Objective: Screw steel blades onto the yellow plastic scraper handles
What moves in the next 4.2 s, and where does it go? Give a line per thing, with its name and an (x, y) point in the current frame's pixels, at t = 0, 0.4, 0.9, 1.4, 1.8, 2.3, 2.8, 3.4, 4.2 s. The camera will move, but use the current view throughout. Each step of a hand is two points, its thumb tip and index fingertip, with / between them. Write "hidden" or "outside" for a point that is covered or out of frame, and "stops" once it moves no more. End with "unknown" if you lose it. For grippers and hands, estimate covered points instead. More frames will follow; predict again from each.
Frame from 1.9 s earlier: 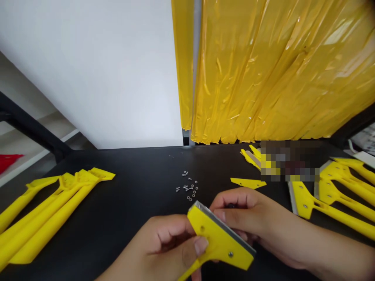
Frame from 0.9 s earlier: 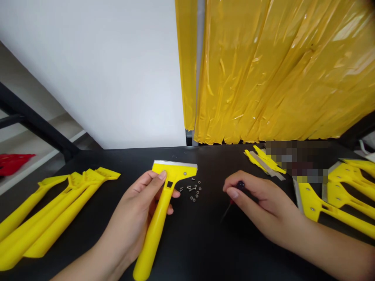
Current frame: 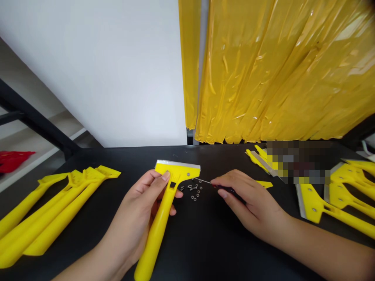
yellow scraper with steel blade: (166, 201) (167, 202) (178, 221) (190, 233) (189, 234) (189, 233) (187, 230) (187, 230) (180, 223)
red-handled screwdriver: (218, 187) (223, 182) (241, 180) (234, 194) (234, 192) (233, 192) (232, 199) (233, 203) (228, 207)
left hand: (173, 175)/(170, 181) (175, 176)/(174, 179) (186, 191)/(188, 195) (199, 207)/(204, 209) (199, 205)/(202, 212) (198, 205)/(205, 210) (195, 201)/(198, 206) (197, 202)/(200, 209) (194, 199)/(191, 201)
right hand: (221, 194)/(210, 185) (232, 187)/(222, 182) (257, 178)/(246, 176) (245, 184)/(237, 190) (245, 184)/(237, 186) (244, 186)/(236, 189) (245, 198)/(235, 198) (246, 209)/(235, 206) (233, 215)/(232, 214)

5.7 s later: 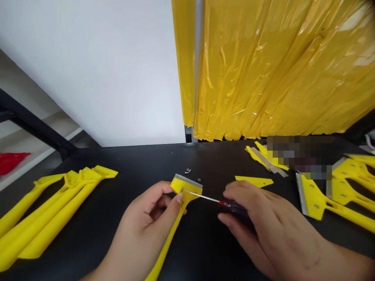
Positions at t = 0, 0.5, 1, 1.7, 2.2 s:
yellow scraper with steel blade: (176, 222) (175, 221) (176, 222) (177, 222) (162, 210)
red-handled screwdriver: (223, 203) (221, 204) (222, 200) (222, 202) (244, 210)
left hand: (187, 196)/(184, 197) (186, 196)/(183, 198) (186, 197)/(183, 200) (186, 198)/(190, 194) (170, 178)/(168, 183)
right hand: (232, 210)/(224, 210) (230, 209)/(225, 210) (231, 205)/(222, 199) (228, 204)/(227, 212) (244, 204)/(245, 205)

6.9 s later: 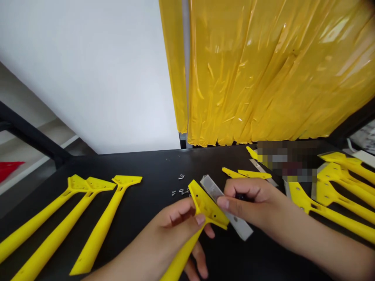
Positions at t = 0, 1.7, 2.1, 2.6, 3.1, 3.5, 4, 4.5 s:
red-handled screwdriver: hidden hidden hidden (247, 196) (232, 212) (231, 217) (239, 222) (236, 231)
yellow scraper handle: (192, 238) (184, 244) (184, 244) (185, 250) (195, 261) (196, 264) (191, 244) (179, 249)
steel blade: (226, 207) (202, 209) (201, 208) (205, 211) (209, 209) (211, 213) (212, 222) (215, 222)
yellow plastic cover plate: hidden (230, 208) (233, 224) (231, 206) (216, 224) (212, 230) (204, 234) (211, 238)
left hand: (212, 214)/(213, 227) (201, 210)/(201, 224) (201, 208)/(201, 222) (204, 215)/(207, 225) (214, 230)/(214, 240) (216, 230)/(213, 242) (198, 245)/(213, 220) (187, 249)/(216, 218)
right hand: (216, 200)/(234, 215) (240, 212)/(237, 213) (240, 229)/(234, 224) (229, 200)/(235, 211) (211, 217)/(227, 224) (208, 226)/(226, 230) (218, 233)/(228, 246) (214, 252)/(228, 257)

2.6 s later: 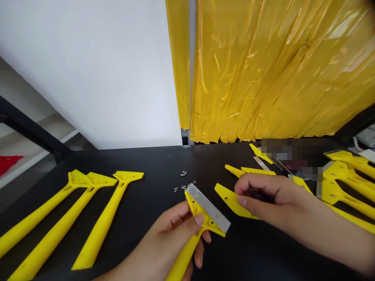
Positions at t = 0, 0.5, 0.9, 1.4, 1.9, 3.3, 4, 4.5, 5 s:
red-handled screwdriver: (253, 193) (237, 209) (236, 215) (246, 220) (242, 229) (222, 186) (224, 184) (230, 183) (253, 180)
yellow scraper handle: (189, 247) (200, 258) (200, 260) (196, 241) (183, 246) (162, 219) (162, 222) hidden hidden
steel blade: (209, 208) (213, 206) (215, 210) (217, 219) (220, 219) (172, 172) (172, 174) hidden hidden
yellow plastic cover plate: (236, 203) (220, 221) (217, 227) (209, 231) (216, 236) (171, 182) (171, 184) hidden hidden
left hand: (208, 212)/(211, 222) (219, 228)/(219, 237) (221, 228)/(217, 239) (202, 242)/(218, 217) (191, 245)/(223, 216) (177, 185)/(177, 209) (173, 182)/(176, 210) unknown
right hand: (234, 197)/(240, 208) (216, 214)/(231, 221) (213, 223)/(230, 227) (224, 231)/(233, 244) (220, 250)/(234, 255) (227, 187)/(217, 183) (228, 184)/(219, 180) (235, 174)/(227, 182) (237, 181)/(229, 183)

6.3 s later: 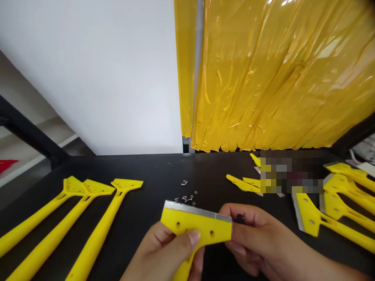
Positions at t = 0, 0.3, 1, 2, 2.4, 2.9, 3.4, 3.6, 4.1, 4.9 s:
red-handled screwdriver: (240, 218) (234, 220) (231, 224) (229, 217) (228, 211) (227, 193) (221, 190) (221, 191) (220, 191) (231, 193)
yellow scraper handle: (185, 264) (181, 254) (179, 258) (183, 255) (175, 245) (164, 227) (165, 228) (165, 228) (166, 229) (170, 238)
steel blade: (198, 211) (192, 204) (193, 205) (195, 204) (188, 196) (176, 183) (177, 184) (178, 184) (178, 185) (181, 193)
yellow plastic cover plate: (196, 225) (190, 216) (191, 218) (193, 216) (187, 207) (175, 192) (175, 193) (176, 193) (176, 194) (180, 202)
right hand: (216, 230)/(225, 236) (218, 234)/(221, 240) (215, 227)/(214, 234) (218, 227)/(217, 231) (224, 215)/(218, 226) (236, 186)/(227, 187) (227, 184)/(221, 186) (227, 186)/(222, 188) (227, 186)/(220, 187) (245, 188)/(235, 184)

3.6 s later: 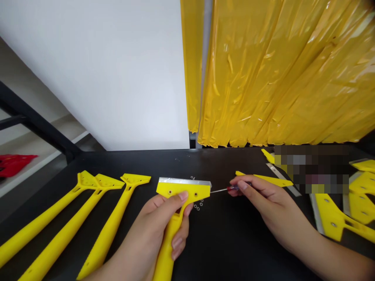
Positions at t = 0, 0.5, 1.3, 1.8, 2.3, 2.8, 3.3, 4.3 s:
red-handled screwdriver: (230, 188) (229, 189) (241, 192) (240, 191) (242, 195) (243, 196) (245, 201) (244, 197)
yellow scraper handle: (173, 226) (174, 227) (178, 236) (179, 233) stops
steel blade: (185, 181) (185, 182) (189, 190) stops
yellow plastic cover plate: (183, 190) (183, 191) (188, 199) stops
left hand: (189, 192)/(189, 217) (188, 192)/(189, 217) (194, 201)/(192, 222) (193, 199)/(195, 222) (193, 196)/(194, 220) (194, 198)/(195, 220) stops
right hand: (238, 183)/(231, 185) (237, 183)/(230, 184) (258, 186)/(247, 182) (256, 186)/(246, 184) (257, 193)/(246, 190) (259, 195)/(247, 191) (260, 201)/(249, 197) (259, 193)/(249, 191)

